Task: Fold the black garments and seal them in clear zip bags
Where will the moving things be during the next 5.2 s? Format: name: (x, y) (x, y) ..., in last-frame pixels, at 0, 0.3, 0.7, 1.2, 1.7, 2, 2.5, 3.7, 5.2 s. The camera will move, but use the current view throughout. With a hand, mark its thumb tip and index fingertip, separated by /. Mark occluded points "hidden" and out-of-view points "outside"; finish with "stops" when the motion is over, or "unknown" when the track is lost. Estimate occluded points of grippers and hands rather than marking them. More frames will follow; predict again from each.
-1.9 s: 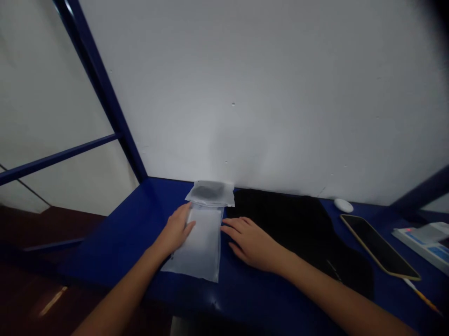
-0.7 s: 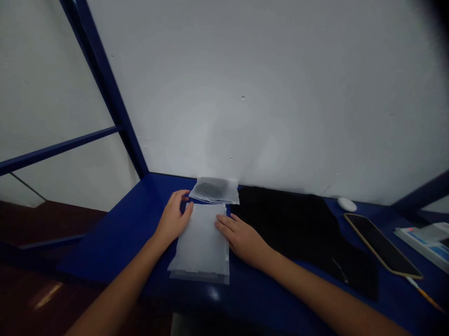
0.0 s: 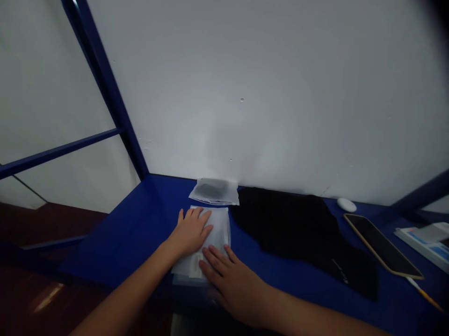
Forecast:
stack of clear zip bags: (203, 243) (205, 232) (207, 222) (207, 218) stops
black garment: (291, 225) (291, 225) (291, 225) (291, 225) (307, 218) (315, 214) (302, 201) (291, 208) (317, 172)
left hand: (212, 225)/(212, 213) (216, 218)/(219, 212) (210, 231)/(211, 215) (228, 225)/(234, 218) (305, 226)/(302, 199) (284, 206)/(305, 205) (250, 188)/(258, 183) (270, 197)/(271, 190) (275, 136)/(277, 137)
right hand: (209, 296)/(198, 264) (208, 266)/(197, 244) (217, 245)/(212, 231) (298, 225)/(298, 207) (331, 215)/(321, 208) (309, 221)/(313, 202) (329, 225)/(325, 207) (308, 206)/(308, 198) (420, 165)/(394, 161)

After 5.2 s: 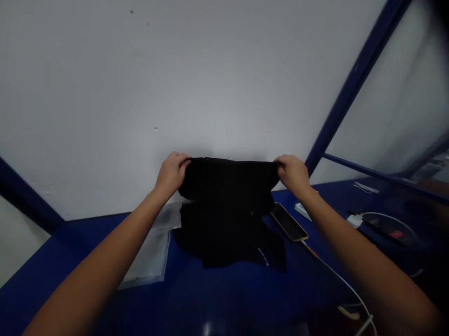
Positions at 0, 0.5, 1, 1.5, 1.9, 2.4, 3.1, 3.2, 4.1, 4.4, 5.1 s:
stack of clear zip bags: (146, 257) (146, 257) (146, 257) (146, 257) (146, 257) (146, 257) (146, 257) (146, 257) (145, 235) (150, 234) (150, 234)
clear zip bag: (166, 217) (166, 217) (166, 217) (166, 217) (166, 217) (166, 217) (166, 217) (166, 217) (158, 192) (198, 229) (203, 228)
black garment: (229, 183) (230, 231) (232, 245) (233, 242) (230, 244) (228, 230) stops
black garment: (151, 218) (151, 218) (151, 218) (151, 218) (151, 218) (151, 218) (151, 218) (151, 218) (170, 190) (201, 230) (206, 240)
left hand: (190, 160)/(194, 159) (196, 254)/(199, 252) (229, 247)/(230, 241) (203, 225)/(202, 222) (190, 206)/(196, 207) (223, 253)/(221, 232) (222, 227)/(220, 219) (208, 222)/(212, 218) (164, 260)/(164, 238) (182, 257)/(176, 230) (199, 235)/(201, 239)
right hand: (282, 166)/(272, 164) (278, 251)/(260, 237) (242, 231)/(242, 232) (220, 281)/(220, 264) (211, 262)/(214, 264) (249, 261)/(250, 236) (251, 248)/(246, 238) unknown

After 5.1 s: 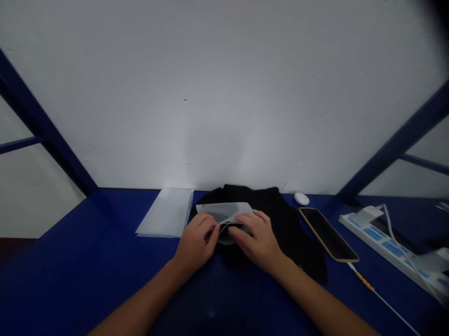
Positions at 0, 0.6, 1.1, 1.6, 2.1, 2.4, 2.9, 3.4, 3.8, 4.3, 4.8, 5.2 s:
clear zip bag: (224, 219) (220, 224) (226, 241) (221, 256) (165, 207) (165, 211) (164, 213) (169, 211) stops
black garment: (226, 233) (225, 237) (227, 244) (225, 255) (264, 238) (249, 226) (244, 226) (245, 220) (240, 218) (244, 203) (230, 215) (234, 223)
left hand: (218, 227)/(220, 231) (220, 233)/(223, 236) (214, 229)/(218, 224) (205, 211)/(204, 227) (154, 185)/(155, 194) (166, 196)/(164, 186) (187, 210)/(182, 208) (189, 203)/(188, 207) (205, 205)/(205, 203) (228, 202)/(229, 205) (200, 198)/(199, 188) (232, 227)/(234, 210)
right hand: (237, 231)/(228, 230) (225, 241)/(228, 226) (236, 236)/(230, 238) (245, 243)/(242, 250) (262, 220)/(260, 223) (261, 224)/(251, 218) (255, 230)/(240, 215) (259, 226)/(246, 213) (255, 226)/(244, 215) (255, 212)/(260, 196) (238, 225)/(242, 205) (245, 220)/(243, 219)

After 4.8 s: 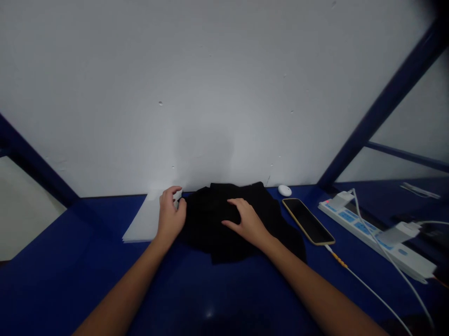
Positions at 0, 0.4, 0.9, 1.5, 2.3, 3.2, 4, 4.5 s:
black garment: (214, 213) (218, 220) (217, 228) (218, 213) (210, 213) (220, 220) (220, 233) (228, 214)
left hand: (183, 198)/(183, 189) (217, 224)/(218, 208) (207, 233)/(217, 230) (188, 203)/(189, 214) (173, 201)/(173, 208) (196, 236)/(197, 244) (200, 232)/(208, 233) (192, 194)/(188, 197)
right hand: (224, 221)/(226, 202) (228, 216)/(226, 215) (223, 232)/(219, 220) (241, 204)/(241, 200) (242, 205)/(241, 205) (244, 211)/(247, 212) (239, 253)/(232, 246) (267, 220)/(275, 220)

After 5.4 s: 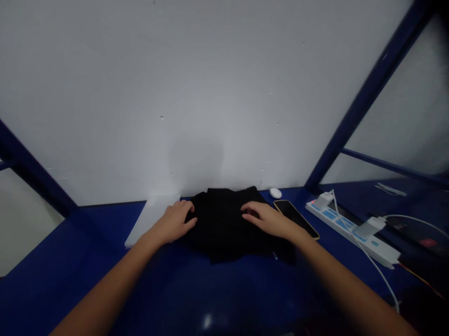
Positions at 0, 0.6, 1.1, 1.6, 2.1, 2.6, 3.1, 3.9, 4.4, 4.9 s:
black garment: (221, 221) (225, 199) (226, 225) (221, 224) (228, 220) (226, 218) (232, 216) (230, 203) (231, 209) (234, 225)
left hand: (195, 219)/(194, 215) (185, 187)/(188, 187) (198, 230)/(197, 222) (188, 222)/(189, 225) (192, 218)/(193, 220) (188, 202)/(191, 202) (203, 216)/(203, 206) (194, 175)/(198, 179) (190, 205)/(196, 204) (190, 221)/(192, 219)
right hand: (244, 214)/(240, 212) (259, 176)/(258, 176) (253, 237)/(254, 234) (252, 224)/(254, 227) (263, 205)/(260, 205) (261, 198)/(263, 202) (272, 191)/(272, 194) (267, 183)/(263, 184) (281, 219)/(268, 218) (290, 235)/(284, 234)

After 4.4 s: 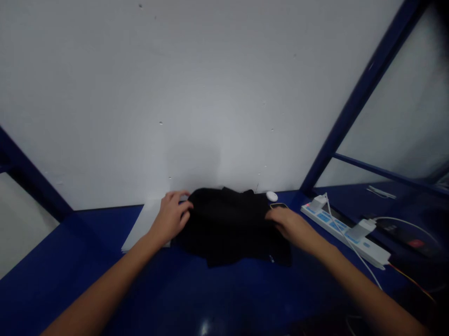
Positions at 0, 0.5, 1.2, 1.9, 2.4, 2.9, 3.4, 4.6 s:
black garment: (228, 212) (231, 228) (228, 170) (223, 226) (225, 230) (229, 234) (224, 232) (224, 230)
left hand: (188, 209)/(193, 208) (188, 224)/(190, 222) (182, 159)/(185, 159) (213, 221)/(214, 215) (214, 223)/(219, 211) (223, 251)/(228, 246) (210, 215)/(206, 207) (227, 260)/(223, 253)
right hand: (277, 222)/(264, 221) (286, 238)/(279, 236) (274, 172)/(270, 168) (240, 224)/(232, 222) (233, 238)/(231, 218) (229, 203)/(228, 201) (231, 213)/(230, 204) (219, 197)/(218, 197)

